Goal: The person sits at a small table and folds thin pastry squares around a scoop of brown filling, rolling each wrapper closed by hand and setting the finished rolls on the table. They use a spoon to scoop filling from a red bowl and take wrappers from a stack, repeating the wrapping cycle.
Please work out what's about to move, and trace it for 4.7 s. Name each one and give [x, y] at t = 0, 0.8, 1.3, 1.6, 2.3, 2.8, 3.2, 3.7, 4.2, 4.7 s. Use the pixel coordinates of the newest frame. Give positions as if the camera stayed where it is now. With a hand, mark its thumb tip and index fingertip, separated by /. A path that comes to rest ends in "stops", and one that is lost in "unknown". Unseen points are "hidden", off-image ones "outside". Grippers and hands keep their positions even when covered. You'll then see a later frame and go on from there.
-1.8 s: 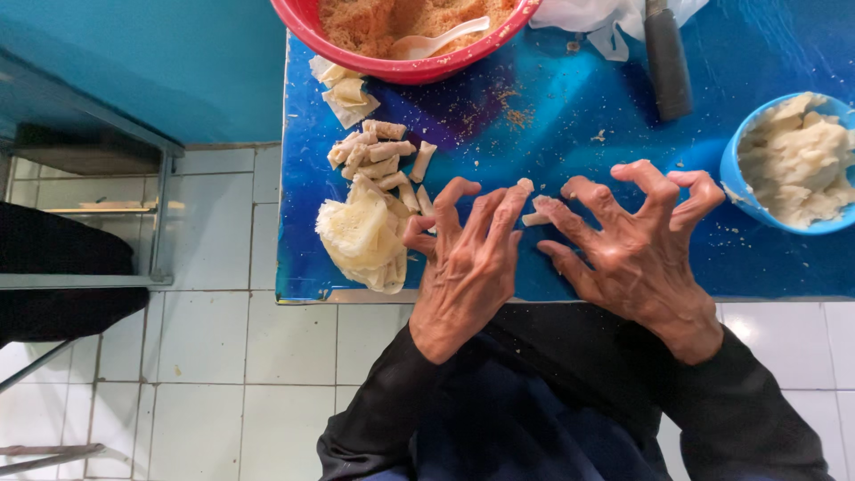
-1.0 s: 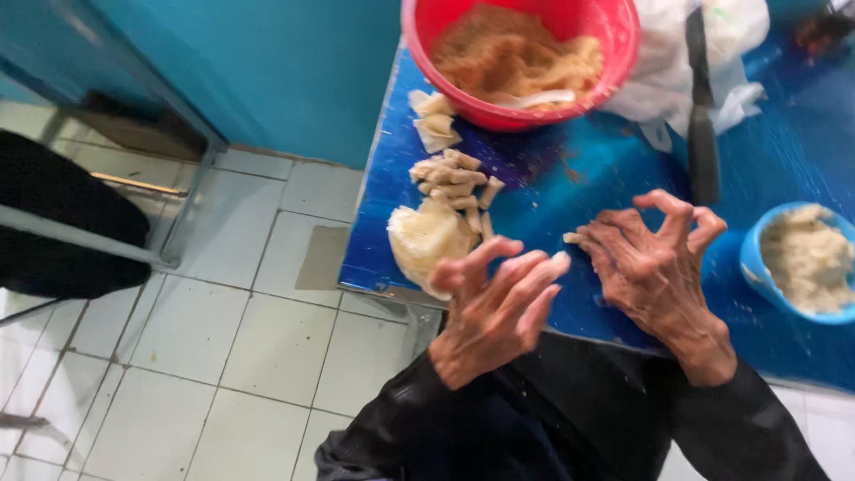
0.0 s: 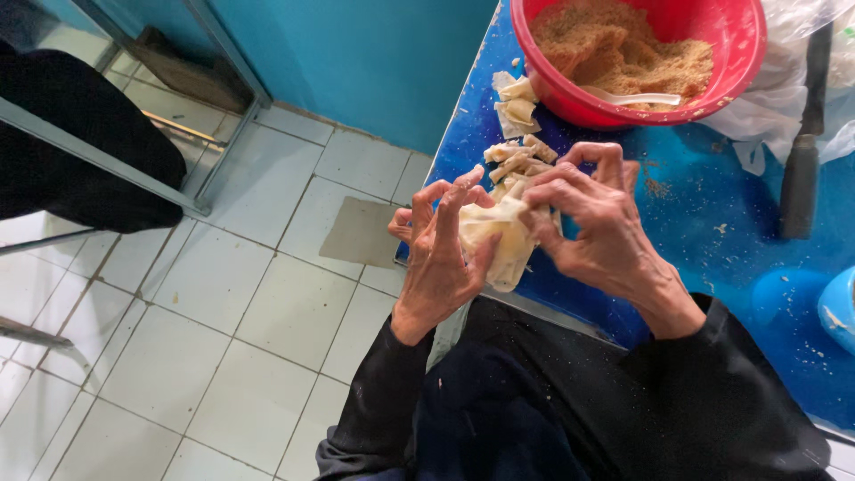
thin pastry wrapper: [497, 220] [658, 303] [666, 310] [668, 310] [671, 304] [669, 292] [651, 291] [666, 291] stops
left hand: [495, 238]/[477, 166] [552, 289]/[555, 245] [613, 317]/[632, 288] [627, 365]/[657, 304] [640, 302]/[659, 272] [635, 318]/[668, 264] [636, 319]/[669, 257] [632, 314]/[659, 251] [632, 315]/[654, 250] [622, 294]/[661, 252]
right hand: [522, 223]/[525, 204] [690, 324]/[672, 303] [713, 356]/[723, 335] [845, 383]/outside outside [706, 335]/[722, 310] [659, 286]/[649, 264] [724, 294]/[702, 272] [737, 330]/[717, 317] [783, 129]/[779, 120]

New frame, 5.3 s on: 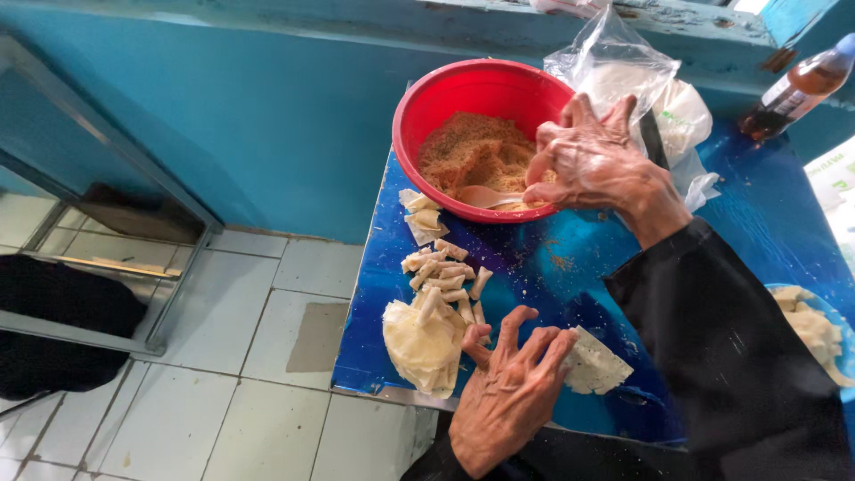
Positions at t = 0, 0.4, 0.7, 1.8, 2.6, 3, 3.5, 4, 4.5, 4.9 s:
white plastic spoon: [497, 198] [517, 160] [496, 159] [650, 352] [619, 346] [616, 363] [630, 345] [509, 200] stops
left hand: [561, 374]/[572, 331] [566, 378]/[573, 335] [564, 378]/[571, 335] [541, 359]/[562, 316] [549, 361]/[563, 318] [548, 361]/[562, 318] [548, 360]/[562, 318] [551, 371]/[548, 342] [550, 388]/[538, 357] [548, 380]/[541, 355]
right hand: [529, 205]/[540, 192] [547, 145]/[553, 152] [527, 139]/[521, 152] [715, 365]/[703, 349] [676, 362]/[669, 351] [680, 390]/[673, 379] [708, 366]/[693, 354] [536, 201]/[516, 173] [625, 381]/[634, 360] [623, 370]/[631, 369]

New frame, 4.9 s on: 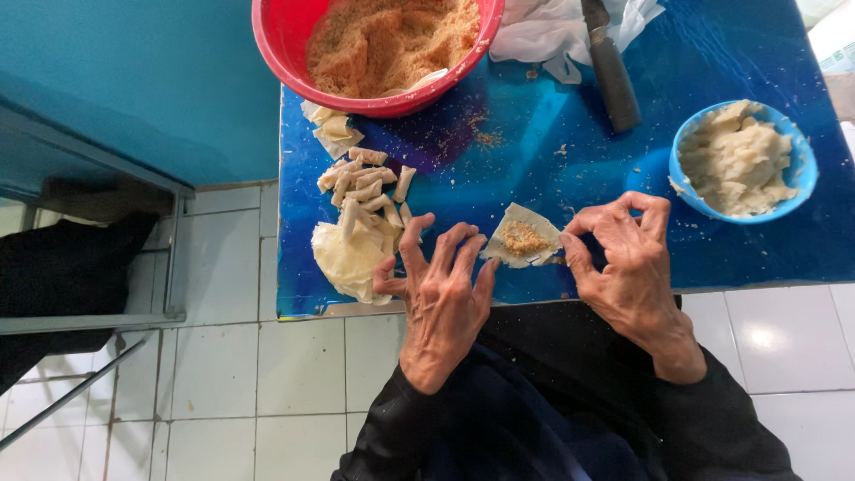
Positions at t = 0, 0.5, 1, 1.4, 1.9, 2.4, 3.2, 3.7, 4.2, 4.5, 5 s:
thin pastry wrapper: [522, 238] [517, 239] [517, 239] [524, 235] [521, 232] [519, 226] [519, 222] [517, 217] stops
left hand: [491, 264]/[479, 243] [482, 260]/[480, 236] [465, 273]/[494, 247] [515, 266]/[517, 241] [496, 269]/[517, 247] [516, 264]/[515, 245] [513, 252]/[515, 233] [506, 243]/[512, 224] [513, 243]/[516, 223] [510, 244]/[510, 226] [507, 232]/[510, 218]
right hand: [566, 237]/[572, 234] [553, 248]/[545, 234] [547, 260]/[545, 233] [544, 259]/[545, 237] [546, 257]/[530, 240] [530, 253]/[527, 234] [538, 238]/[527, 225] [530, 233]/[522, 223] [531, 231]/[516, 221] [524, 231]/[518, 219] [524, 227]/[525, 213]

